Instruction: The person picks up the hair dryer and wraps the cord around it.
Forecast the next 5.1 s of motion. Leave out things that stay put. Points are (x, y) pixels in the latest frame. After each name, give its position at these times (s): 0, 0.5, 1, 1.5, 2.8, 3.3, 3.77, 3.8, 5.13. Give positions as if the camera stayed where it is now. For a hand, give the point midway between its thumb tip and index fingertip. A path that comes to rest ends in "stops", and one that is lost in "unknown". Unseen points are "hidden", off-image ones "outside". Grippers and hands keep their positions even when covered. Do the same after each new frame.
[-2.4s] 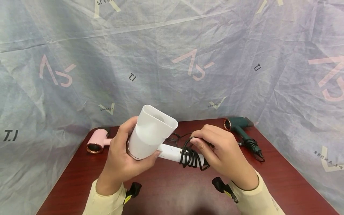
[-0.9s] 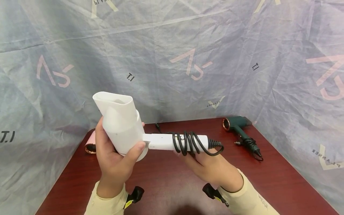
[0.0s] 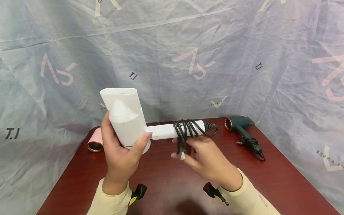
white hair dryer: (137, 128) (139, 124) (149, 130) (153, 133) (210, 126) stops
left hand: (133, 121) (135, 119) (147, 123) (151, 126) (153, 131) (154, 132) (153, 131) (153, 131) (155, 134)
right hand: (175, 154) (187, 135) (172, 143) (171, 152) (213, 139) (213, 140) (214, 138) (214, 138) (215, 143)

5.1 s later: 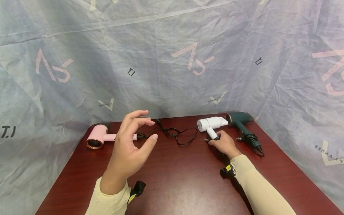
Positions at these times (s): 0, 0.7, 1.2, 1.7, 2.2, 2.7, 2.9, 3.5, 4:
pink hair dryer: (102, 137) (102, 137) (102, 137) (105, 134) (104, 134) (104, 135) (104, 134) (100, 116) hidden
left hand: (155, 131) (155, 130) (132, 124) (99, 134) (98, 137) (98, 140) (99, 139) (94, 120) unknown
right hand: (214, 139) (217, 134) (230, 131) stops

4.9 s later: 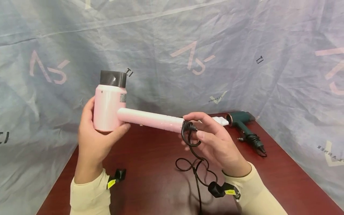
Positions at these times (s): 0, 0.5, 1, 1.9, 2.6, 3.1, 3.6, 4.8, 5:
pink hair dryer: (117, 112) (115, 128) (124, 134) (125, 130) (101, 122) (102, 123) (120, 128) (117, 132) (116, 131)
left hand: (114, 109) (115, 119) (123, 123) (124, 120) (97, 111) (98, 111) (118, 116) (117, 123) (116, 121)
right hand: (191, 127) (203, 144) (213, 161) (188, 138) (177, 153) (184, 155) (193, 139) (194, 130) (189, 133)

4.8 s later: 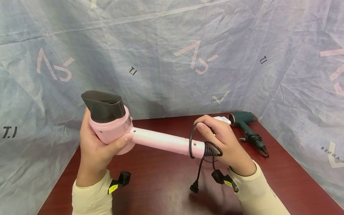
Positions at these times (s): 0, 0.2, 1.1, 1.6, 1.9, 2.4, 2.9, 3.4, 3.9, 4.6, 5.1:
pink hair dryer: (121, 128) (120, 127) (115, 118) (109, 116) (111, 115) (116, 118) (131, 126) (135, 135) (128, 138) (123, 128) (108, 117)
left hand: (122, 119) (121, 117) (115, 108) (109, 107) (110, 106) (113, 108) (129, 114) (133, 124) (130, 127) (123, 117) (104, 108)
right hand: (196, 128) (192, 131) (178, 140) (177, 150) (181, 152) (186, 144) (191, 141) (190, 145) (189, 151) (188, 142) (177, 154)

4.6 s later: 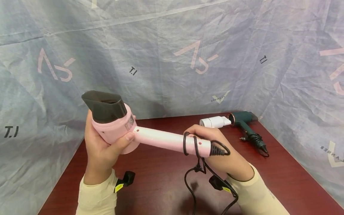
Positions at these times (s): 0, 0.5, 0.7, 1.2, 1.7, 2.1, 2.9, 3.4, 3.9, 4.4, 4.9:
pink hair dryer: (124, 128) (109, 118) (99, 117) (103, 116) (125, 122) (134, 131) (124, 135) (119, 126) (118, 121) (112, 117) hidden
left hand: (123, 118) (105, 108) (95, 106) (99, 106) (122, 110) (131, 121) (124, 124) (117, 117) (115, 111) (110, 108) unknown
right hand: (188, 142) (177, 154) (177, 156) (181, 157) (191, 145) (198, 137) (194, 137) (187, 138) (181, 144) (178, 155) unknown

